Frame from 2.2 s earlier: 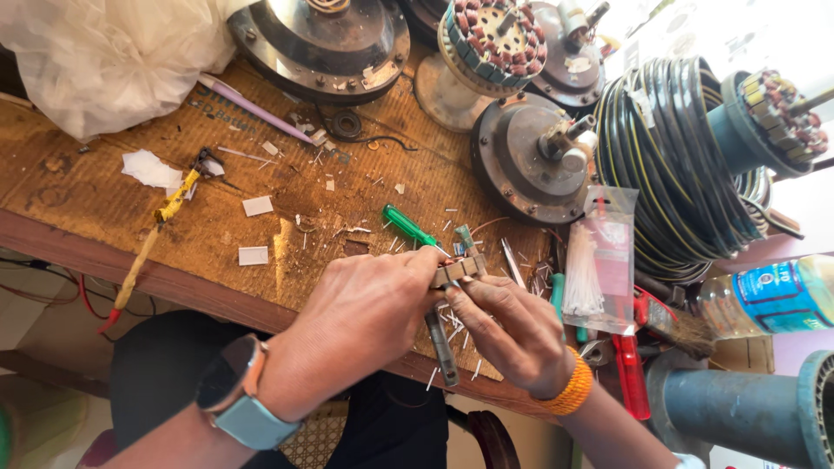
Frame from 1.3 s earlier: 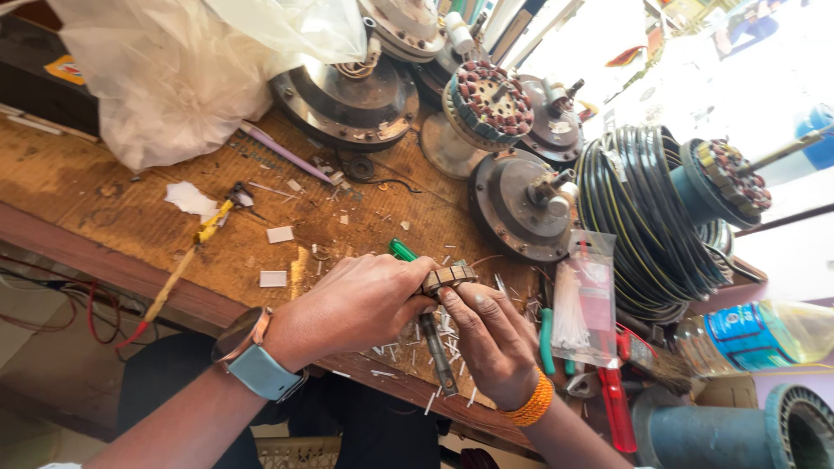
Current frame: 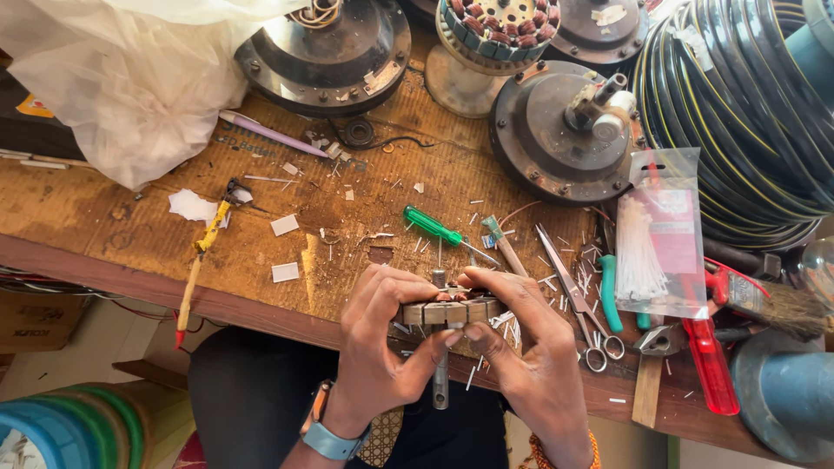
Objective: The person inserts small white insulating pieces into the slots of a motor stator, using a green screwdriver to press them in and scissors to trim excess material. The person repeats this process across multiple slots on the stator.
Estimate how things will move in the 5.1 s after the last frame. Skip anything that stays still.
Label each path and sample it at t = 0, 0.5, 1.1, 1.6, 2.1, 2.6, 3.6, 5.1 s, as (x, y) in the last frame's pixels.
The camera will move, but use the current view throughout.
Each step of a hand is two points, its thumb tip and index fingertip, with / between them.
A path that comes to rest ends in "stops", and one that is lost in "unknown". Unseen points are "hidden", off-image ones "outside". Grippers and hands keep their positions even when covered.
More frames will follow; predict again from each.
motor stator with copper windings and shaft: (446, 309) (447, 321) (447, 326) (444, 324) (441, 328) (433, 329) (434, 301) (427, 291)
left hand: (458, 328)/(430, 293) (462, 338)/(429, 307) (461, 344)/(434, 314) (455, 341)/(433, 319) (454, 356)/(430, 328) (441, 356)/(426, 322) (433, 333)/(424, 291) (416, 333)/(422, 289)
right hand: (461, 325)/(473, 267) (461, 338)/(470, 278) (466, 345)/(472, 295) (466, 351)/(472, 300) (460, 347)/(467, 314) (458, 347)/(454, 311) (452, 331)/(462, 284) (457, 233)/(451, 216)

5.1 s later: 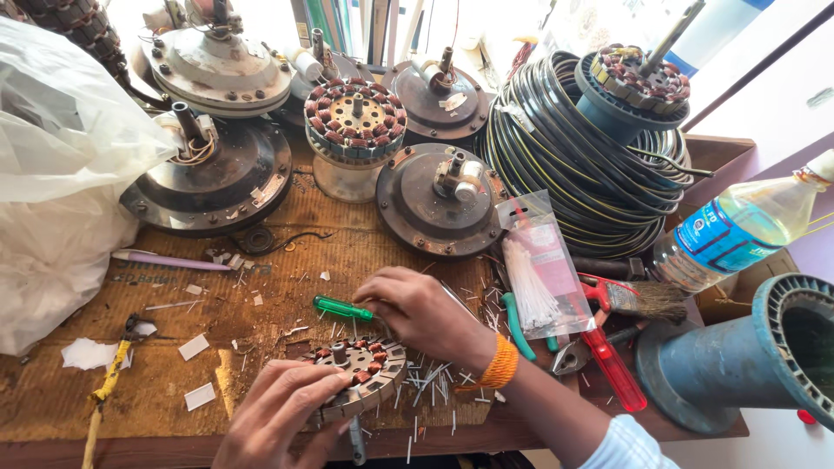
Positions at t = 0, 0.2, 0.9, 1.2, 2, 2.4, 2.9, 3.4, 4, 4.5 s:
motor stator with copper windings and shaft: (349, 374) (358, 374) (318, 396) (312, 395) (295, 390) (314, 385) (318, 392) (333, 385) (362, 336) (359, 337)
green screwdriver: (357, 313) (353, 312) (381, 283) (379, 296) (387, 293) (398, 290) (395, 294) (421, 289) (455, 327) (432, 393)
left hand: (348, 420)/(342, 374) (357, 418)/(354, 376) (303, 425)/(299, 403) (311, 430)/(308, 405) (283, 431)/(288, 405) (313, 424)/(305, 399) (312, 424)/(300, 396) (331, 403)/(324, 376) (357, 370)/(357, 323) (365, 370)/(362, 327)
right hand: (367, 309)/(360, 296) (349, 328)/(349, 291) (379, 302)/(367, 250) (376, 316)/(375, 244) (383, 307)/(385, 233) (392, 308)/(387, 235) (390, 309)/(387, 280) (418, 301)/(422, 265) (456, 339)/(504, 270) (433, 409)/(448, 380)

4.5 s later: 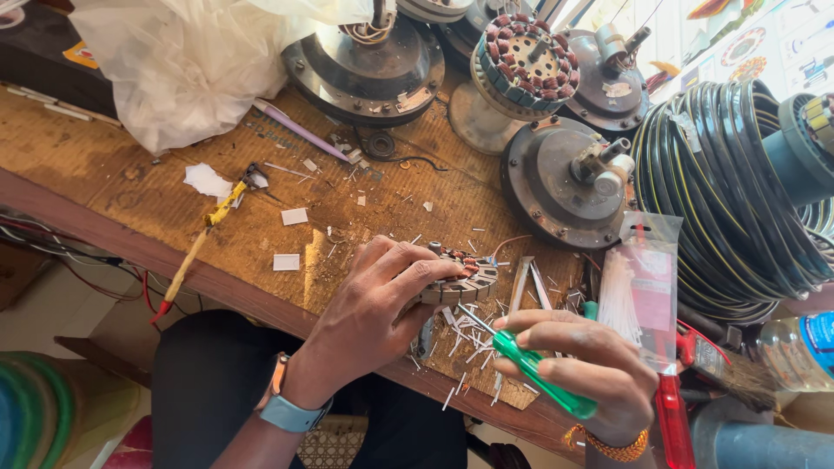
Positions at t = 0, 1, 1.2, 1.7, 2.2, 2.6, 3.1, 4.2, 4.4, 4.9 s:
green screwdriver: (521, 360) (506, 352) (498, 352) (518, 341) (511, 339) (496, 352) (523, 358) (551, 351) (537, 348) (521, 347)
left hand: (439, 310)/(460, 268) (439, 299)/(453, 266) (439, 298)/(453, 267) (448, 293)/(463, 267) (446, 293)/(462, 269) (446, 294)/(461, 269) (460, 304)/(470, 267) (439, 319)/(457, 258) (442, 328)/(460, 275) (439, 330)/(465, 277)
right hand: (499, 375)/(543, 355) (484, 362)/(497, 341) (482, 361)/(490, 343) (501, 346)/(507, 333) (492, 343)/(508, 329) (483, 351)/(496, 336) (509, 366)/(521, 347) (563, 375)/(565, 334) (583, 379)/(556, 344) (526, 376)/(527, 332)

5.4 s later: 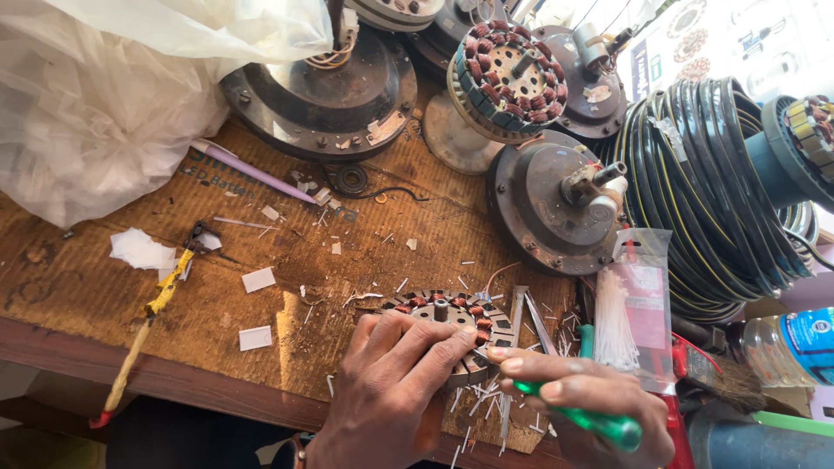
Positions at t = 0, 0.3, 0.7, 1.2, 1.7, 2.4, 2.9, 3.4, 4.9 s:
motor stator with copper windings and shaft: (440, 335) (442, 334) (441, 330) (498, 342) (425, 312) (451, 332) (458, 327) (460, 333) (440, 339)
green screwdriver: (547, 396) (545, 364) (658, 397) (675, 420) (621, 423) (526, 353) (507, 389) (534, 379) (457, 268)
left hand: (441, 381)/(466, 328) (439, 377)/(464, 326) (430, 369)/(488, 316) (458, 341)/(483, 311) (388, 317)/(398, 288) (424, 336)/(461, 299) (432, 331)/(480, 304) (442, 326)/(483, 303) (398, 355)/(431, 312)
right hand: (536, 400)/(553, 381) (546, 378)/(565, 358) (671, 413)/(676, 394) (690, 442)/(691, 418) (633, 443)/(641, 415) (523, 367)/(541, 353) (494, 394)/(512, 384) (525, 386)/(545, 376) (459, 349)/(450, 284)

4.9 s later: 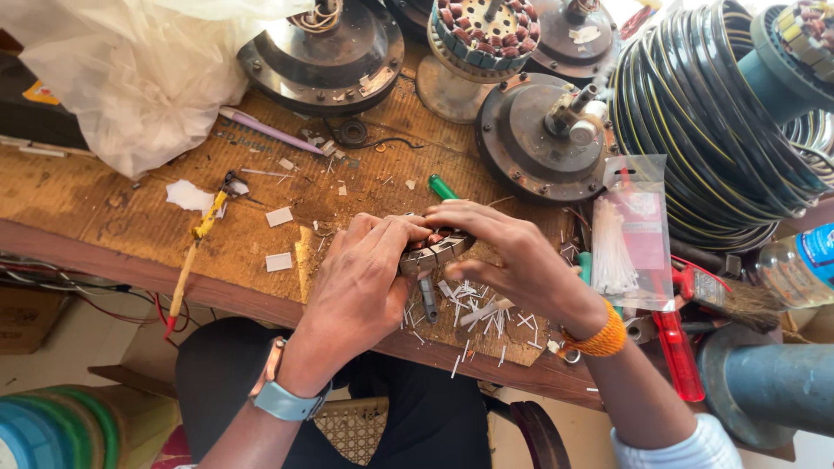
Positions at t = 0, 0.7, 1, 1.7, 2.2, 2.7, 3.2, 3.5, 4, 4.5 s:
motor stator with copper windings and shaft: (430, 251) (443, 241) (412, 248) stops
metal scissors: (540, 285) (540, 285) (540, 285) (540, 285) (579, 306) (586, 353) (739, 362) (718, 393) (496, 450) (495, 450)
small white insulating piece: (279, 262) (279, 262) (279, 262) (290, 320) (236, 337) (215, 326) (270, 352) (342, 351) (475, 397) (467, 404)
wooden stick with green end: (485, 311) (485, 311) (485, 311) (485, 311) (485, 311) (535, 331) (543, 305) (510, 277) stops
left hand: (401, 276)/(425, 234) (421, 253)/(432, 217) (396, 268)/(379, 219) (287, 333)/(286, 320) (249, 327)/(238, 334) (225, 329)/(214, 324) (284, 347)/(286, 334) (347, 352)/(355, 347) (464, 389)/(468, 382) (461, 394)/(459, 393)
right hand: (454, 268)/(442, 210) (463, 258)/(439, 199) (501, 274)/(502, 230) (616, 350)/(619, 333) (574, 358)/(597, 333) (565, 413)/(590, 369) (634, 390)/(667, 344) (592, 393)/(604, 358) outside outside

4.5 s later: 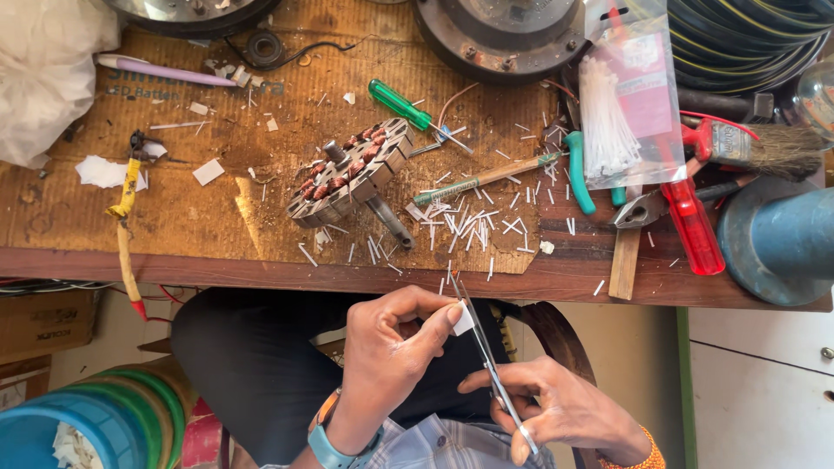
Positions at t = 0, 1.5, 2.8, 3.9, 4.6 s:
metal scissors: (489, 362) (530, 279) (552, 282) (447, 343) (491, 309)
small white insulating piece: (461, 319) (462, 331) (452, 306) (416, 295) (410, 271)
left hand: (455, 310)/(455, 310) (456, 336)/(455, 319) (442, 309)/(442, 294) (412, 279)/(417, 276) (399, 263)/(406, 257)
right hand: (505, 465)/(467, 400) (479, 333)/(476, 297) (466, 328)/(465, 292) (473, 439)/(446, 382) (487, 377)/(473, 347)

